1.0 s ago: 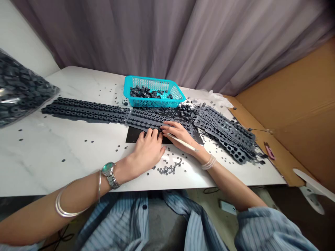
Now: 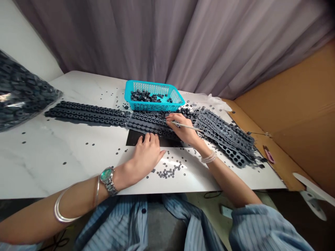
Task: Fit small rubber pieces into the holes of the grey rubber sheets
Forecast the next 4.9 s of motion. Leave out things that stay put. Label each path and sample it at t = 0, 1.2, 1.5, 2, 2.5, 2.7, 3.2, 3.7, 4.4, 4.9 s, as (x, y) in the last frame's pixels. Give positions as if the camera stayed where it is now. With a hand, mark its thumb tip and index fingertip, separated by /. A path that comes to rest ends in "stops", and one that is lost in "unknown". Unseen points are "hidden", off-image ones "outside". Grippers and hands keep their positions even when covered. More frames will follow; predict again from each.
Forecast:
metal tweezers: (185, 125) (178, 126) (188, 131) (178, 143) (169, 149) (179, 130) (179, 132) (174, 136) (179, 119) (170, 128)
right hand: (168, 123)/(167, 123) (173, 118)/(168, 118) (172, 125)/(170, 125) (161, 136)/(157, 136) (158, 135)/(156, 136) (173, 120)/(169, 121) (161, 127)/(160, 127) (158, 130)/(156, 131) (171, 114)/(168, 117) (155, 127)/(154, 130)

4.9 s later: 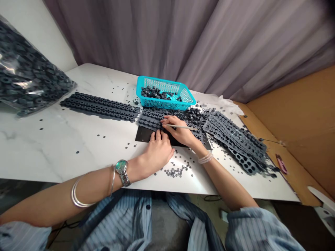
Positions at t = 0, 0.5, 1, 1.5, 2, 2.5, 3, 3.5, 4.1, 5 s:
metal tweezers: (180, 127) (174, 132) (194, 117) (176, 123) (174, 128) (189, 120) (181, 128) (181, 130) (187, 128) (205, 118)
right hand: (164, 125)/(163, 127) (163, 124)/(160, 125) (179, 114)/(178, 116) (161, 123)/(160, 125) (158, 122)/(157, 123) (171, 119)/(171, 120) (162, 128)/(162, 130) (170, 117)/(165, 119) (167, 129)/(167, 131) (194, 110)/(190, 113)

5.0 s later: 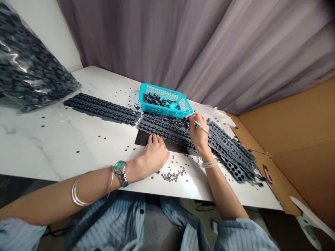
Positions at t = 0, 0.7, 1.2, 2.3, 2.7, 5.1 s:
metal tweezers: (201, 127) (184, 131) (177, 135) (173, 139) (167, 144) hidden
left hand: (168, 150)/(162, 140) (164, 147)/(156, 133) stops
right hand: (191, 119)/(188, 121) (170, 124)/(168, 123) (160, 129)/(158, 129) (157, 133)/(155, 134) (158, 129)/(155, 130) unknown

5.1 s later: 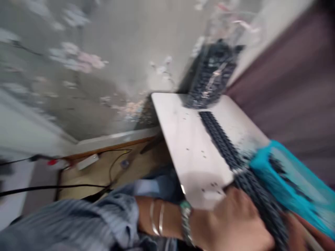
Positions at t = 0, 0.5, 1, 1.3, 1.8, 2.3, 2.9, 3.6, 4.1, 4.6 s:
metal tweezers: hidden outside outside outside (276, 242) outside (286, 241) outside (297, 241) (284, 236)

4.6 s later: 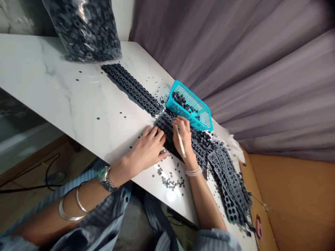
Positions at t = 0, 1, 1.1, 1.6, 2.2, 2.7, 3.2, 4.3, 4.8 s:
metal tweezers: (181, 142) (177, 142) (175, 143) (190, 137) (177, 138) (179, 133) (183, 145) (179, 142) (175, 141)
right hand: (176, 124)/(172, 123) (166, 129)/(163, 128) (167, 127)/(163, 127) (176, 123)/(173, 122) (164, 127)/(162, 126) (173, 120)/(169, 119) (168, 133)/(165, 132) (165, 129)/(162, 127) (162, 129)/(158, 127)

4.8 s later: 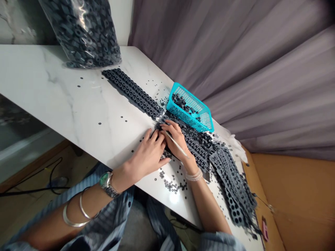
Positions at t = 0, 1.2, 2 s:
metal tweezers: (176, 143) (237, 153) (235, 154)
grey rubber sheet with holes: (186, 141) (186, 141) (179, 138)
left hand: (170, 156)/(165, 140) (216, 141)/(211, 140) (173, 118)/(172, 114)
right hand: (163, 131)/(159, 130) (220, 142)/(215, 142) (217, 147)/(219, 150)

